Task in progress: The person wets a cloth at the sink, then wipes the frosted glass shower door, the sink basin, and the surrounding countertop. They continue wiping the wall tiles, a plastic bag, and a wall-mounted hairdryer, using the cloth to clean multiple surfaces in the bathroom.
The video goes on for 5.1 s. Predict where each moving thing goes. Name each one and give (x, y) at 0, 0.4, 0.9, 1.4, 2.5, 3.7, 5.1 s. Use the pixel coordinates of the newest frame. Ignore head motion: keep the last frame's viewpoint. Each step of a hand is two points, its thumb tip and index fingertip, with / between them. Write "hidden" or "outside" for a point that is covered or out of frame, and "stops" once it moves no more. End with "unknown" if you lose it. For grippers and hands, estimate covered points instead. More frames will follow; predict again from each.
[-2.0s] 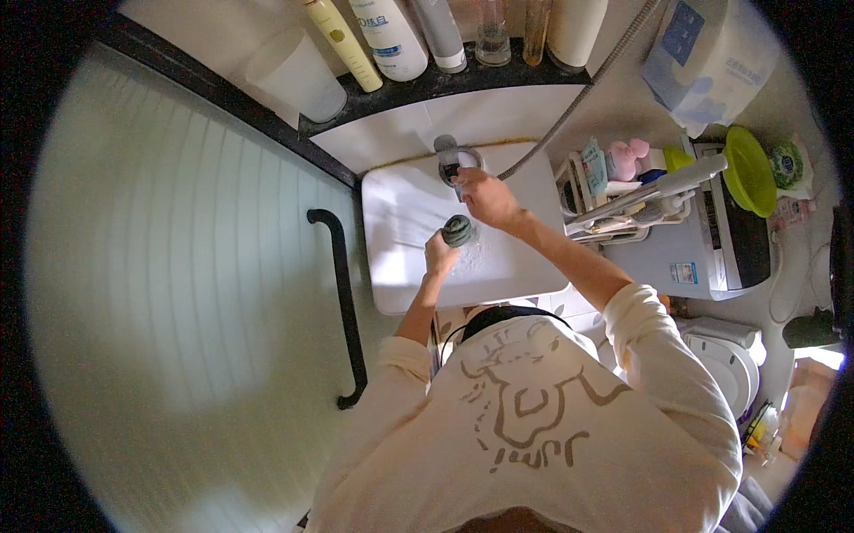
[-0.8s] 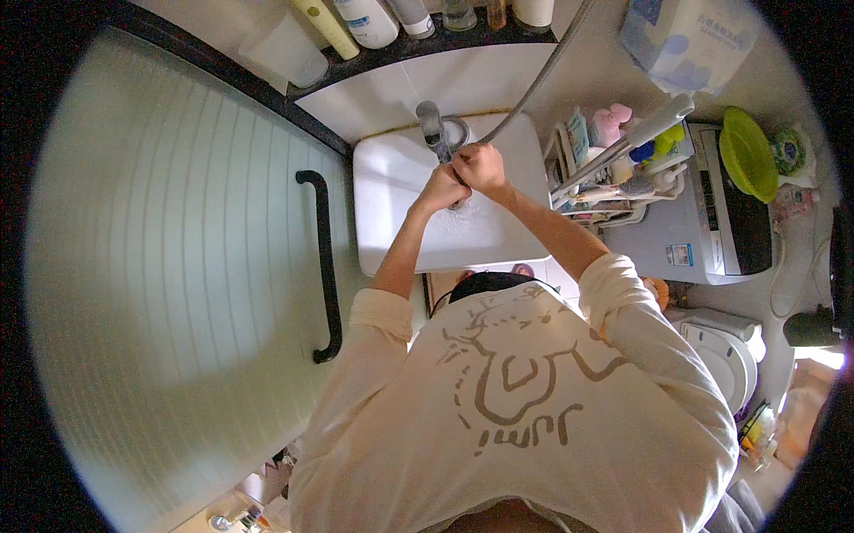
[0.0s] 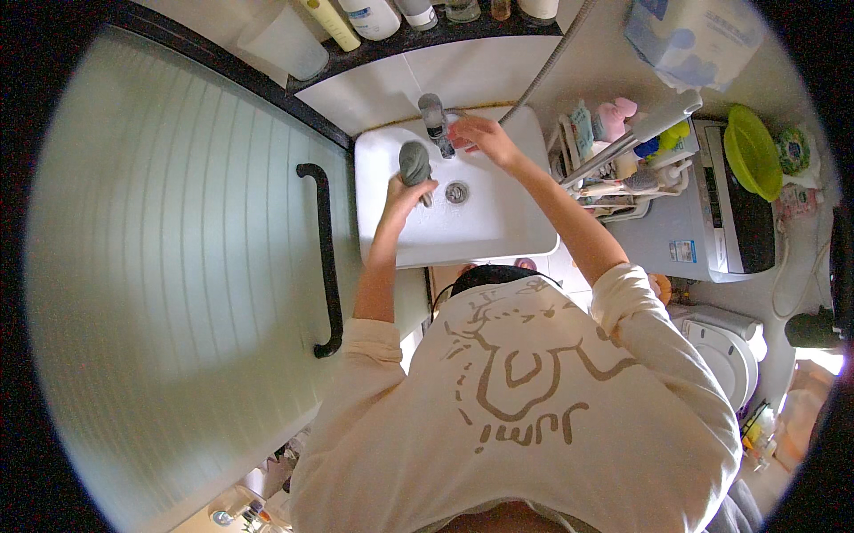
gray-green cleaning cloth: (415, 167) (413, 219) (408, 231) (409, 233) (495, 177) (461, 189) (461, 200)
left hand: (434, 188)/(429, 182) (428, 230)/(425, 231) (425, 244)/(417, 239) (425, 246)/(417, 241) (490, 198)/(477, 178) (422, 178)/(432, 172) (422, 235)/(421, 228)
right hand: (461, 129)/(451, 134) (483, 216)/(484, 216) (469, 223)/(465, 220) (469, 230)/(465, 226) (503, 178)/(502, 169) (513, 192)/(507, 176) (461, 190)/(456, 184)

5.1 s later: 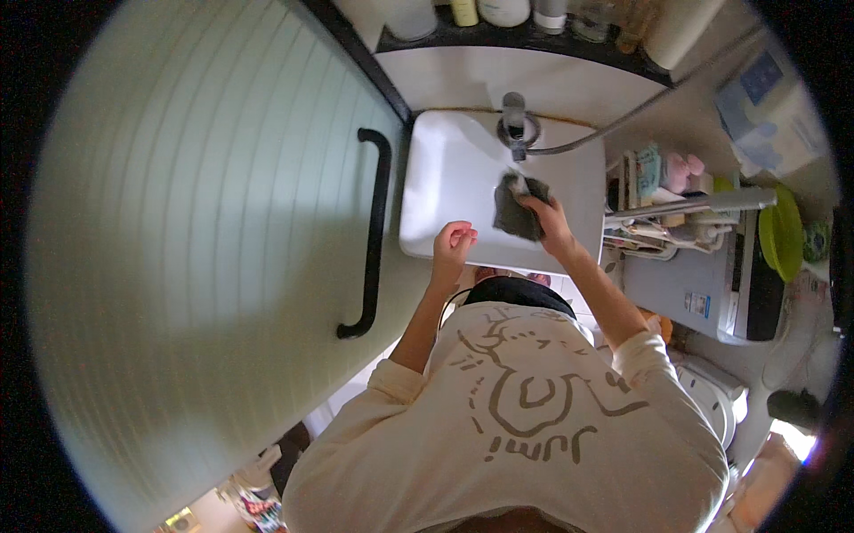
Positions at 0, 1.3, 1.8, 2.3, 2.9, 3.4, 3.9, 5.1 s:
gray-green cleaning cloth: (519, 207) (377, 140) (376, 318) (370, 242) (403, 300) (359, 315) (390, 253) (372, 99)
left hand: (470, 231)/(471, 224) (377, 332)/(376, 325) (402, 360)/(399, 353) (375, 367)/(369, 362) (366, 364)/(362, 357) (369, 365)/(365, 359) (375, 371)/(371, 364) (387, 366)/(382, 358)
right hand: (522, 197)/(517, 189) (392, 143)/(376, 135) (395, 323)/(375, 317) (389, 259)/(369, 244) (418, 313)/(403, 311) (385, 326)/(358, 321) (414, 256)/(390, 249) (388, 94)/(373, 76)

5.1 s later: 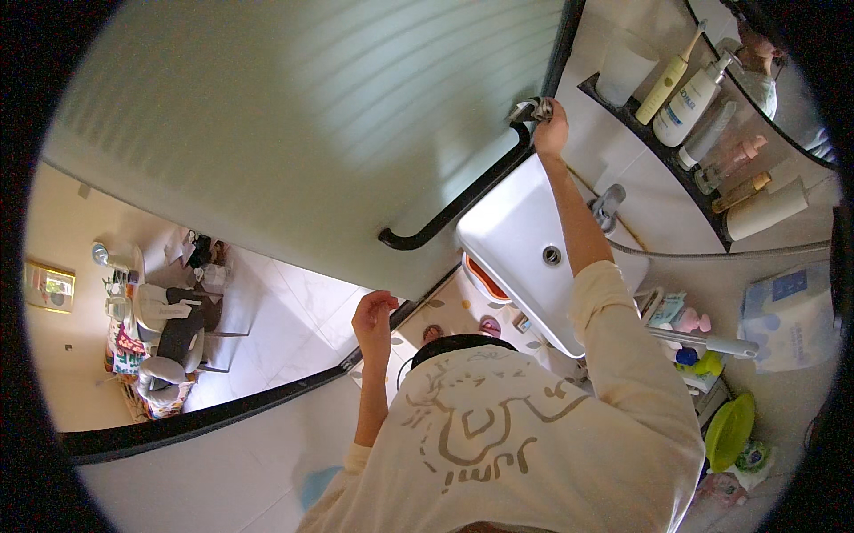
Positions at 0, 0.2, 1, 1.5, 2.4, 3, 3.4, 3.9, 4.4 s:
gray-green cleaning cloth: (530, 112) (524, 124) (521, 174) (501, 210) (406, 275) (489, 250) (498, 233) (525, 310) (548, 315)
left hand: (385, 305)/(387, 295) (386, 306)/(386, 291) (409, 247)/(414, 231) (397, 265)/(404, 250) (368, 308)/(373, 297) (373, 313)/(378, 306) (371, 313)/(377, 307) (380, 316)/(384, 310) (414, 293)/(421, 289)
right hand: (543, 118)/(544, 98) (540, 133)/(537, 115) (518, 180)/(524, 167) (517, 207)/(511, 199) (426, 266)/(415, 267) (500, 252)/(491, 246) (491, 229)/(495, 221) (525, 319)/(522, 313) (560, 332)/(560, 319)

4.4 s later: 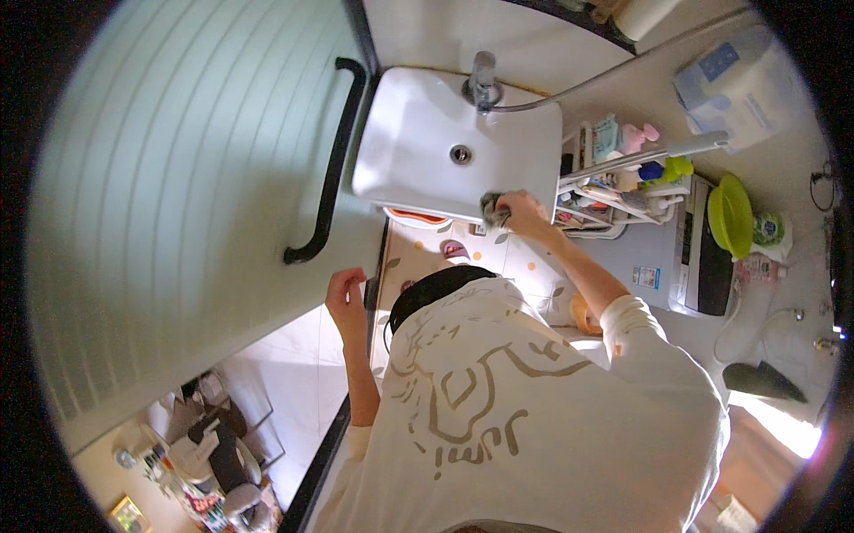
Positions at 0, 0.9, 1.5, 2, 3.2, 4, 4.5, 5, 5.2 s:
gray-green cleaning cloth: (492, 211) (535, 137) (525, 102) (460, 150) (336, 178) (293, 302) (140, 212) (242, 149) (146, 132)
left hand: (356, 281)/(359, 273) (372, 268)/(378, 262) (383, 261)/(388, 254) (380, 263)/(385, 255) (364, 301)/(365, 292) (352, 335)/(351, 329) (354, 319)/(353, 310) (353, 314)/(351, 305) (354, 305)/(354, 297)
right hand: (515, 218)/(506, 207) (535, 143)/(539, 134) (525, 109)/(532, 100) (467, 148)/(457, 136) (354, 188)/(340, 175) (311, 311)/(289, 313) (189, 220)/(155, 221) (255, 166)/(237, 140) (190, 151)/(159, 140)

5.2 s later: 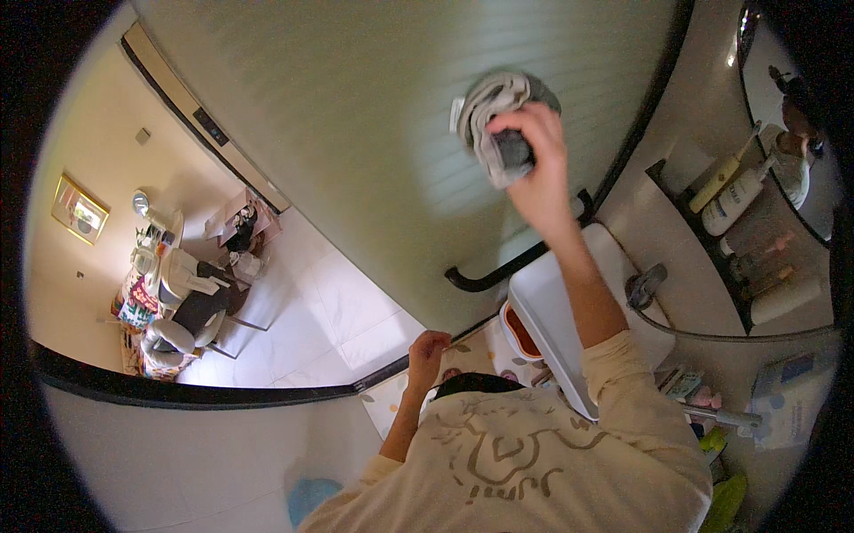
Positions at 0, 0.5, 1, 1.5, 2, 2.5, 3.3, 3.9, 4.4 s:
gray-green cleaning cloth: (500, 123) (568, 172) (534, 212) (598, 91) (614, 41) (609, 77) (621, 83) (658, 46) (629, 113)
left hand: (440, 344)/(446, 339) (431, 345)/(437, 341) (435, 344)/(443, 338) (460, 337)/(467, 333) (508, 274)/(505, 253) (515, 273)/(496, 267) stops
right hand: (506, 164)/(507, 140) (565, 184)/(575, 163) (532, 214)/(541, 199) (590, 108)/(601, 90) (606, 68)/(619, 46) (604, 106)/(617, 87) (611, 103)/(629, 87) (644, 63)/(662, 49) (622, 120)/(636, 109)

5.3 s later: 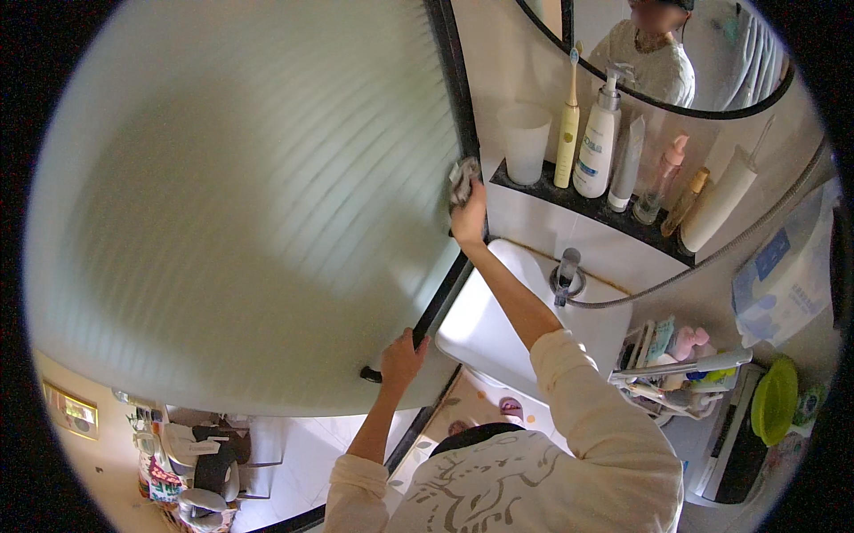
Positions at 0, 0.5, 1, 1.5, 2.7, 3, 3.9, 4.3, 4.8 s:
gray-green cleaning cloth: (463, 181) (476, 196) (466, 166) (483, 217) (476, 211) (480, 245) (483, 260) (478, 207) (484, 217)
right hand: (462, 201)/(471, 177) (475, 214)/(483, 192) (467, 193)/(472, 163) (482, 231)/(486, 213) (480, 227)/(483, 209) (479, 252)/(480, 245) (478, 251)/(482, 245) (481, 218)/(482, 201) (484, 229)/(484, 218)

